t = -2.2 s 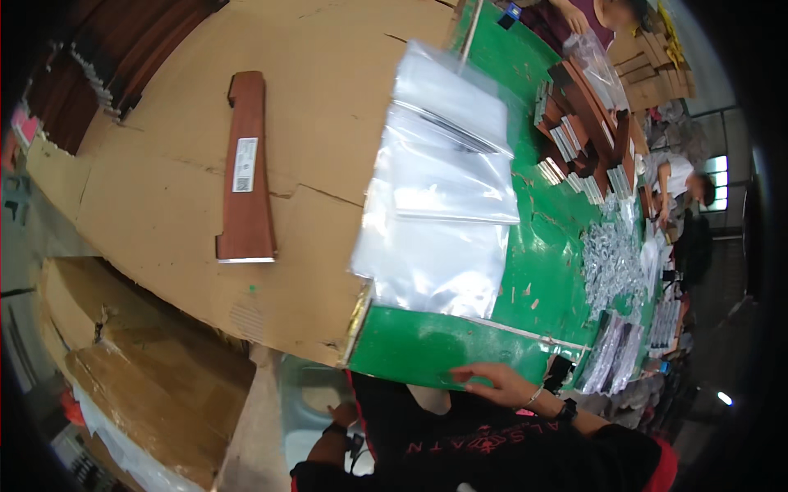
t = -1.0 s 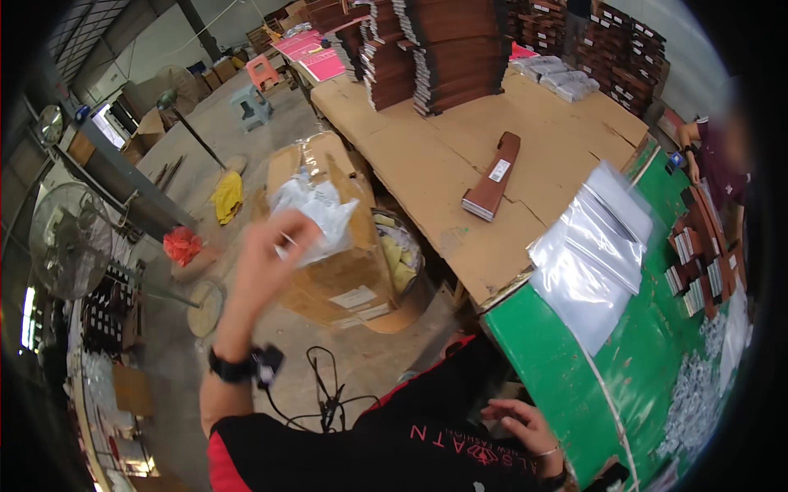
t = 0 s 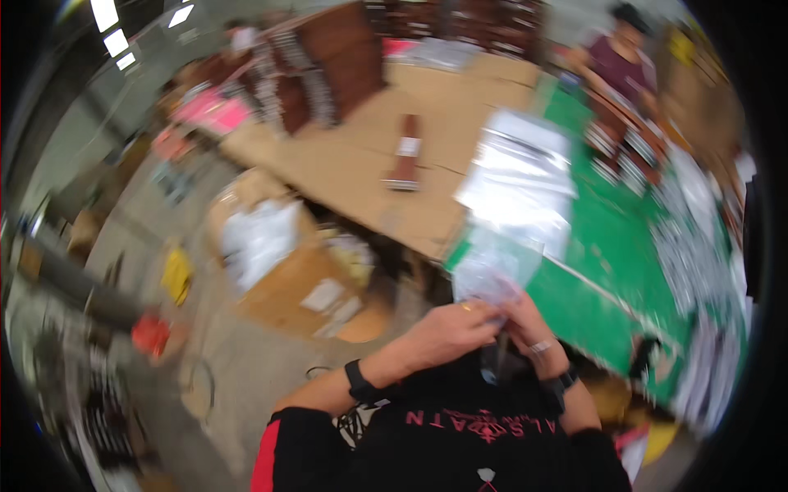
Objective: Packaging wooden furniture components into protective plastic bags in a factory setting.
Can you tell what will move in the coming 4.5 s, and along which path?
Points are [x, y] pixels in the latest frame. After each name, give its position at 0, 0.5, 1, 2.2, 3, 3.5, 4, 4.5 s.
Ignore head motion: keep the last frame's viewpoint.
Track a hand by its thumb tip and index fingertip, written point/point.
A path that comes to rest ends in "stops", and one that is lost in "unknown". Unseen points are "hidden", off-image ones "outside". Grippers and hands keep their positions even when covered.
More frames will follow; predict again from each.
small clear plastic sheet: [492, 268] [569, 290] [563, 306] [571, 303] [574, 297] stops
left hand: [484, 339]/[491, 325] [504, 290]/[508, 269] [535, 310]/[547, 284] [545, 304]/[561, 272] stops
right hand: [496, 296]/[484, 277] [577, 301]/[574, 288] [572, 311]/[563, 276] [592, 300]/[605, 283] [591, 325]/[596, 320] [561, 292]/[576, 274] [560, 291]/[576, 273] [585, 301]/[601, 282]

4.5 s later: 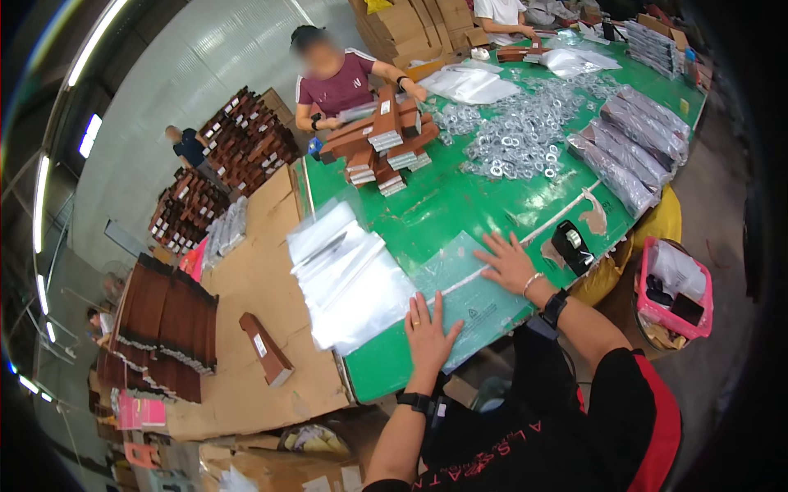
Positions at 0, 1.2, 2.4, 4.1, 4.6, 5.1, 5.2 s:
labelled brown wooden piece: [265, 349] [265, 349] [265, 349] [441, 272] [437, 307] [448, 313] [448, 312]
small clear plastic sheet: [468, 295] [468, 295] [468, 295] [468, 295] [468, 295] [451, 294] [450, 293]
left hand: [460, 321]/[437, 293] [467, 316]/[440, 288] [462, 310]/[440, 286] [466, 347]/[451, 322] [452, 366]/[451, 357] [454, 367]/[452, 363] [455, 368]/[452, 364]

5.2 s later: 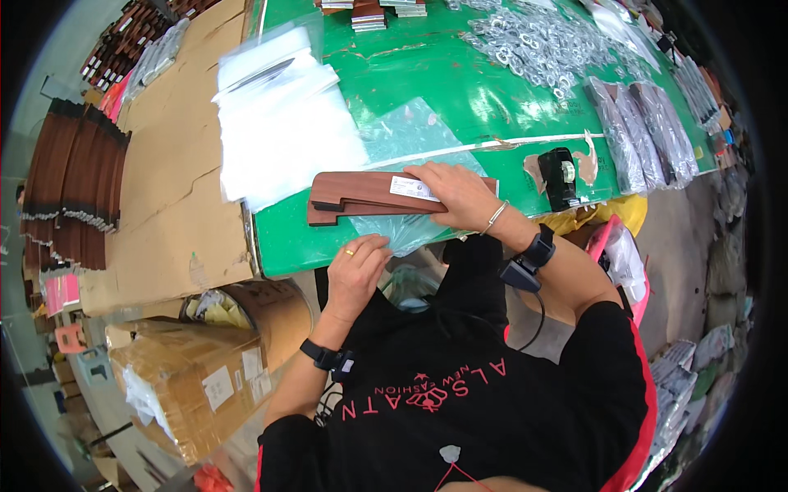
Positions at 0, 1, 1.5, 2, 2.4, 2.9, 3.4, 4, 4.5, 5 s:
labelled brown wooden piece: [399, 189] [432, 120] [394, 180] [384, 173] [392, 161] [448, 90] [443, 90] [392, 184] stops
second brown wooden piece: [376, 209] [403, 137] [385, 196] [381, 195] [397, 186] [397, 186] [397, 186] hidden hidden hidden
small clear plastic sheet: [409, 167] [406, 179] [396, 137] [396, 137] [396, 137] [419, 140] [421, 183] [393, 205] stops
left hand: [387, 259]/[385, 254] [378, 162]/[367, 153] [270, 210]/[268, 202] [357, 251]/[358, 240] [378, 245]/[381, 232] [400, 135]/[387, 110] [404, 207]/[413, 194] [377, 240]/[387, 223] [288, 124]/[258, 103] [256, 119]/[254, 110]
right hand: [435, 211]/[408, 172] [476, 197]/[460, 121] [437, 198]/[410, 157] [432, 195]/[401, 151] [439, 189]/[414, 138] [473, 160]/[485, 100] [476, 157]/[480, 93] [431, 209]/[403, 161] [434, 211]/[406, 162] [425, 191]/[406, 147]

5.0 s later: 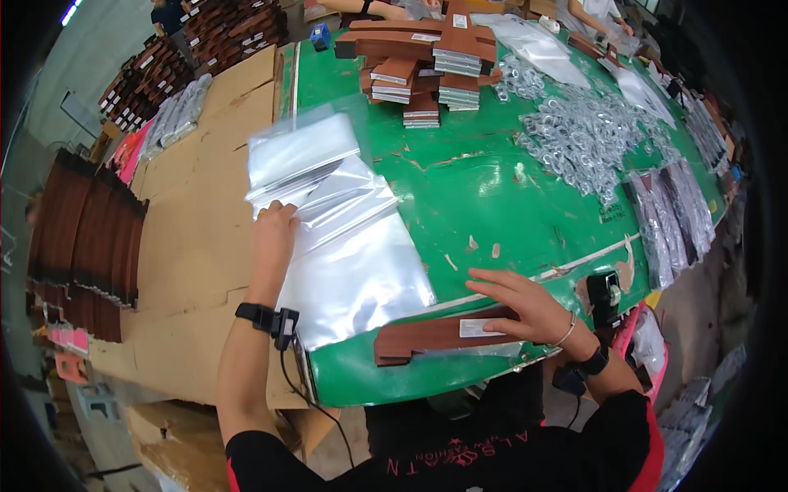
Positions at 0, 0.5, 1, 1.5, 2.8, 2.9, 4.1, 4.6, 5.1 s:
labelled brown wooden piece: [453, 332] [453, 332] [453, 332] [453, 332] [453, 332] [453, 332] [451, 348] [449, 346] [522, 313]
small clear plastic sheet: [462, 352] [462, 352] [462, 352] [462, 352] [462, 352] [461, 351] [448, 329] [438, 332] [495, 342]
large clear printed plastic bag: hidden [335, 243] [331, 235] [343, 237] [272, 424] [264, 426] [453, 409] [434, 404] [163, 475]
left hand: [294, 221]/[291, 210] [249, 144]/[241, 122] [354, 296]/[337, 287] [277, 216]/[288, 230] [243, 451]/[236, 437] [234, 460]/[223, 444] [425, 386]/[421, 372] [420, 372]/[362, 325] unknown
right hand: [487, 329]/[472, 286] [496, 322]/[483, 285] [483, 328]/[476, 299] [416, 317]/[404, 281] [398, 381]/[383, 346] [412, 381]/[395, 340] [507, 338]/[501, 301] [499, 335]/[488, 303] [534, 353]/[524, 294]

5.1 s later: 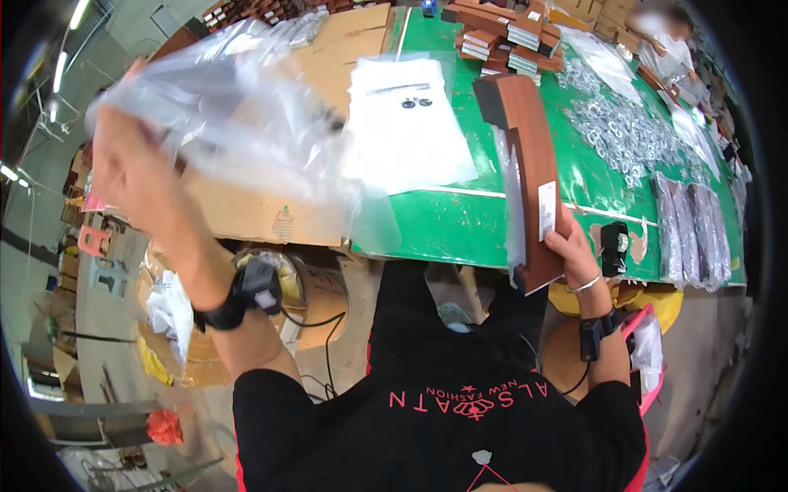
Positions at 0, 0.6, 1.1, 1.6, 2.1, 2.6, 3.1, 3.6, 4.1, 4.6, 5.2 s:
labelled brown wooden piece: [533, 178] [483, 258] [462, 247] [469, 212] [467, 204] [477, 196] [477, 189] [469, 190] [473, 189] [473, 173] [459, 178]
small clear plastic sheet: [511, 203] [476, 275] [459, 292] hidden hidden hidden hidden hidden hidden hidden hidden
large clear printed plastic bag: [240, 129] [430, 154] [415, 183] [477, 200] [483, 189] [483, 186] [477, 192] [476, 197] [479, 203] [475, 202] [463, 206]
left hand: [116, 108]/[139, 70] [428, 188]/[426, 153] [475, 227]/[488, 210] [484, 268]/[507, 244] [504, 296]/[522, 271] [466, 312]/[485, 306] [495, 313]/[502, 306] [517, 300]/[530, 274] [489, 273]/[499, 254] [491, 284]/[504, 265] [445, 262]/[466, 221]
right hand: [542, 236]/[540, 195] [502, 291]/[493, 269] [472, 264]/[461, 255] [475, 252]/[464, 245] [476, 262]/[475, 233] [481, 226]/[467, 229] [483, 216]/[479, 210] [493, 217]/[503, 185] [498, 257]/[523, 209] [514, 229]/[541, 196] [541, 244]/[543, 214]

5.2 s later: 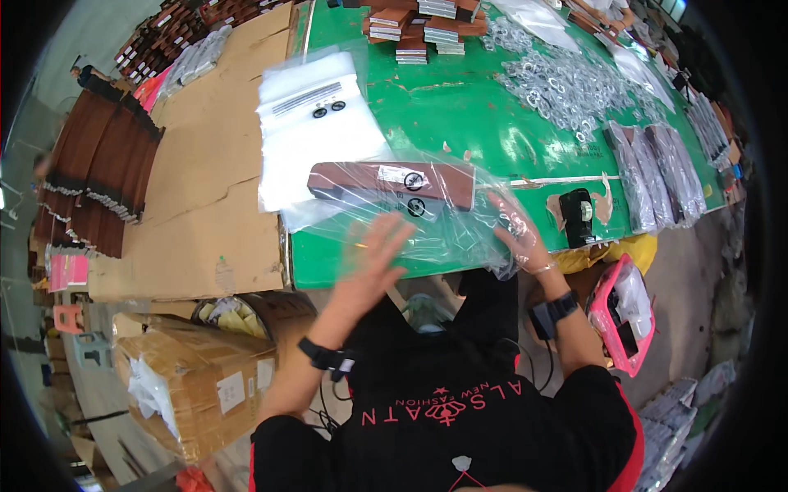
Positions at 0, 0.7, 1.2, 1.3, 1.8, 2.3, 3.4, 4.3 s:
labelled brown wooden piece: [394, 181] [405, 177] [381, 191] [371, 171] [382, 195] [383, 194] [368, 210] [360, 210]
large clear printed plastic bag: [406, 207] [413, 170] [377, 169] [377, 167] [401, 222] [394, 229] [386, 231] [385, 230]
left hand: [400, 272]/[411, 228] [273, 170]/[281, 164] [241, 174]/[246, 168] [235, 171]/[238, 165] [332, 268]/[331, 249] [443, 260]/[451, 228] [455, 203]/[460, 191] [443, 249]/[447, 227]
right hand: [499, 229]/[496, 196] [555, 119]/[542, 128] [496, 99]/[493, 93] [506, 105]/[507, 102] [519, 239]/[510, 219] [466, 193]/[463, 184] [500, 174]/[478, 176] [469, 185]/[458, 180]

